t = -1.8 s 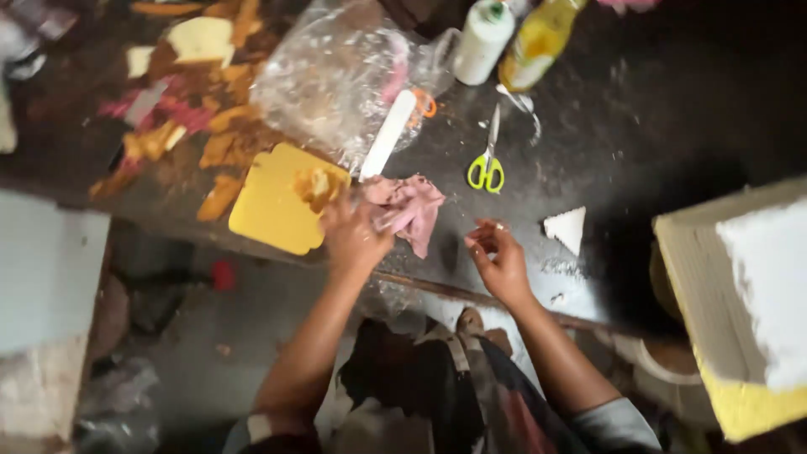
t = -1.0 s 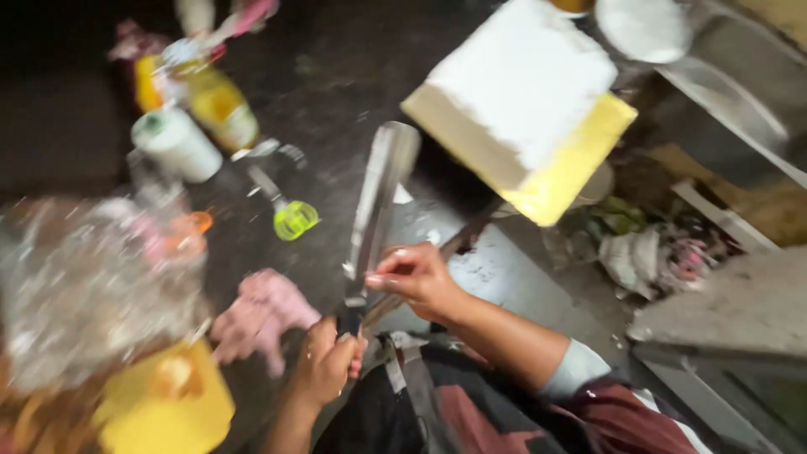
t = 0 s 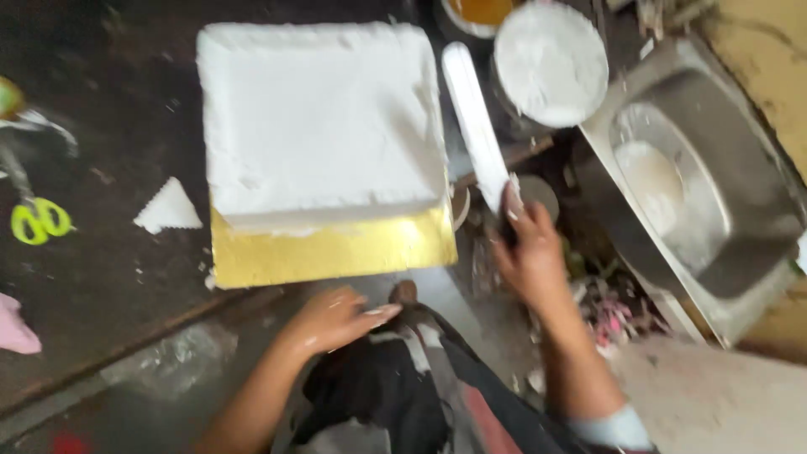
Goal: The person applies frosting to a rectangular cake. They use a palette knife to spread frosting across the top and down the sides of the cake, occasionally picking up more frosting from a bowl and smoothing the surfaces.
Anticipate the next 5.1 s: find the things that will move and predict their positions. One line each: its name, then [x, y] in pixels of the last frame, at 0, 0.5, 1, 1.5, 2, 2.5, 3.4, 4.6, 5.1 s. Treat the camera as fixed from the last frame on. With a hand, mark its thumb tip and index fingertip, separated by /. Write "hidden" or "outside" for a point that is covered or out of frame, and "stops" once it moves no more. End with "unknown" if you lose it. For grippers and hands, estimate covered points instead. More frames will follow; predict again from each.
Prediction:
long metal palette knife with black handle: [484, 149] [503, 124] [398, 133] [742, 112] [466, 69] [454, 25] [370, 112] [469, 39] [442, 26]
white frosted rectangular cake on gold board: [325, 139] [318, 114] [317, 102] [317, 102] [317, 102] [300, 112] [300, 111] [300, 113] [296, 105]
left hand: [380, 298]/[366, 288] [262, 237]/[268, 246] [345, 256]/[334, 224] [628, 199]/[593, 183] [468, 170]/[453, 160] [312, 237]/[303, 227] [292, 240]/[284, 243] [414, 168]/[408, 156] [341, 208]/[348, 208]
right hand: [495, 232]/[511, 181] [511, 181]/[518, 154] [419, 158]/[398, 144] [746, 32]/[743, 28] [491, 104]/[478, 86] [482, 76]/[494, 64] [416, 136]/[422, 143] [494, 108]/[499, 77] [472, 71]/[477, 58]

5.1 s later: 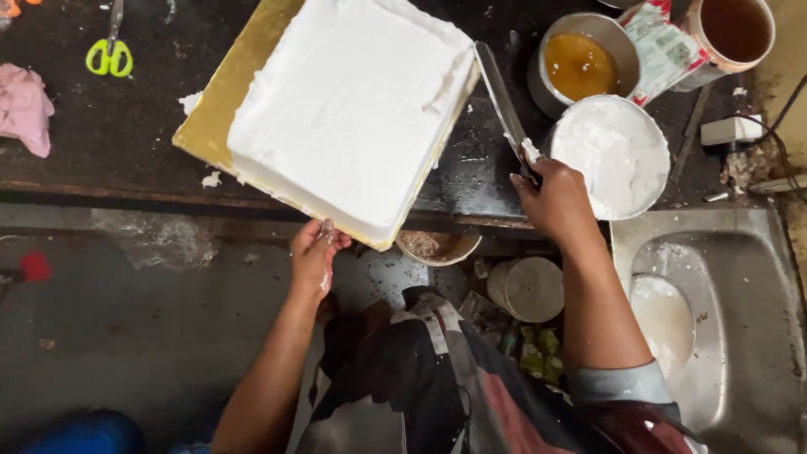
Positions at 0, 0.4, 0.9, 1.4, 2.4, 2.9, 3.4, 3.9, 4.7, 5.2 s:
long metal palette knife with black handle: [509, 120] [405, 138] [626, 174] [510, 191] [482, 99] [435, 111] [639, 145] [510, 145] [527, 92] [465, 126]
white frosted rectangular cake on gold board: [343, 113] [344, 122] [344, 119] [344, 119] [355, 106] [351, 106] [420, 70] [420, 70] [372, 91] [377, 86]
left hand: [331, 224]/[337, 227] [317, 226]/[323, 223] [503, 283]/[483, 282] [466, 264]/[464, 253] [343, 226]/[362, 223] [349, 226]/[369, 220] [526, 259]/[524, 251] [465, 225]/[461, 231] [367, 204]/[373, 197] [431, 235]/[427, 228]
right hand: [515, 177]/[528, 167] [431, 195]/[438, 189] [525, 211]/[527, 216] [615, 212]/[621, 205] [496, 142]/[506, 134] [458, 169]/[467, 159] [605, 221]/[594, 222] [592, 189]/[597, 182] [540, 135]/[544, 132] [462, 189]/[459, 185]

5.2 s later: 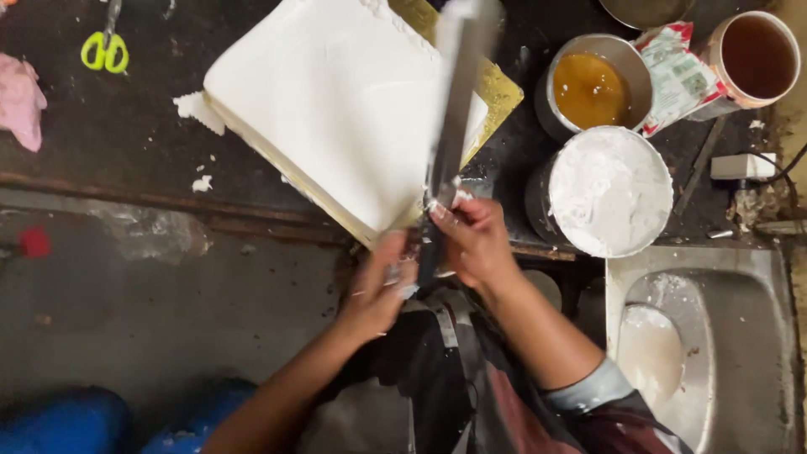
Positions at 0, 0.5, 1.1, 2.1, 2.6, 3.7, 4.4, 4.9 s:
long metal palette knife with black handle: [448, 154] [510, 206] [538, 124] [436, 153] [579, 220] [478, 122] [320, 152] [541, 150]
white frosted rectangular cake on gold board: [353, 111] [353, 111] [372, 107] [337, 136] [337, 136] [362, 82] [347, 79] [307, 58]
left hand: [402, 264]/[400, 255] [436, 276]/[429, 269] [358, 227]/[363, 210] [398, 290]/[399, 272] [453, 287]/[441, 277] [258, 180]/[276, 177] [277, 195]/[300, 190] [402, 269]/[406, 276]
right hand: [439, 219]/[436, 215] [635, 216]/[649, 202] [547, 198]/[557, 188] [428, 226]/[423, 217] unknown

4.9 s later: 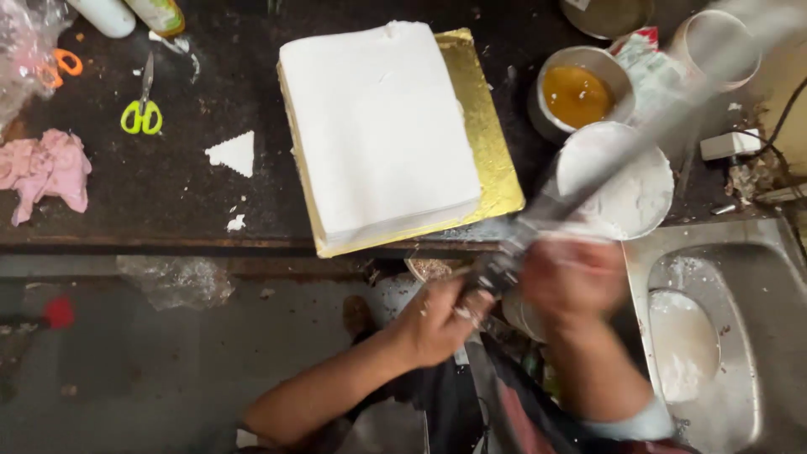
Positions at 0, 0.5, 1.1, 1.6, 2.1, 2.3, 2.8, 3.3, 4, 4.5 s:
long metal palette knife with black handle: [593, 174] [518, 170] [544, 106] [491, 121] [392, 199] [395, 168] [567, 222] [546, 135] [425, 211] [647, 279]
white frosted rectangular cake on gold board: [388, 136] [388, 136] [382, 138] [375, 152] [384, 155] [394, 150] [394, 150] [394, 150] [385, 159] [406, 148]
left hand: [486, 296]/[484, 303] [473, 257]/[469, 261] [406, 254]/[412, 257] [323, 267]/[324, 259] [339, 269]/[336, 259] [401, 285]/[387, 266] [494, 290]/[480, 284] [466, 306]/[444, 309] [375, 284]/[370, 284] [523, 307]/[494, 293]
right hand: [532, 242]/[532, 236] [558, 212]/[567, 193] [561, 177]/[570, 167] [513, 166]/[518, 153] [454, 233]/[445, 230] [430, 228]/[420, 227] [681, 228]/[684, 211] [541, 205]/[556, 184] [477, 242]/[473, 239] [597, 209]/[591, 201]

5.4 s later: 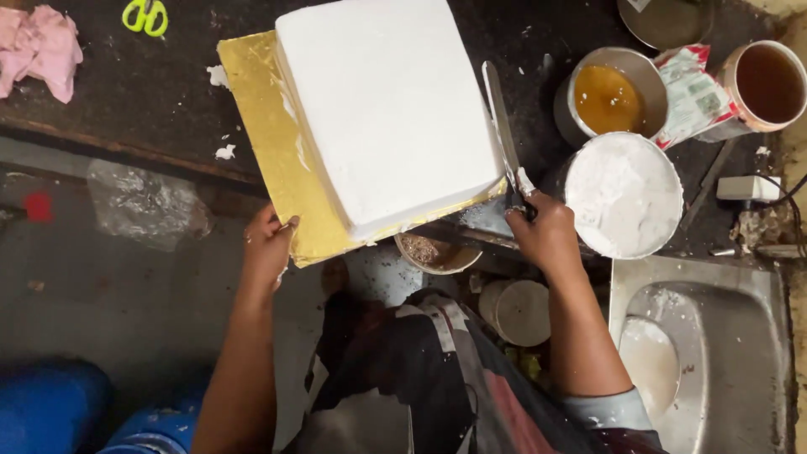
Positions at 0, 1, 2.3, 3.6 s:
long metal palette knife with black handle: [507, 145] [582, 208] [531, 142] [465, 180]
white frosted rectangular cake on gold board: [376, 120] [374, 119] [405, 107] [383, 75]
left hand: [295, 218]/[291, 201] [478, 283]/[457, 283] [340, 219]/[352, 196] [407, 254]/[407, 245]
right hand: [511, 211]/[521, 199] [513, 221]/[513, 214] [515, 203]/[531, 191] unknown

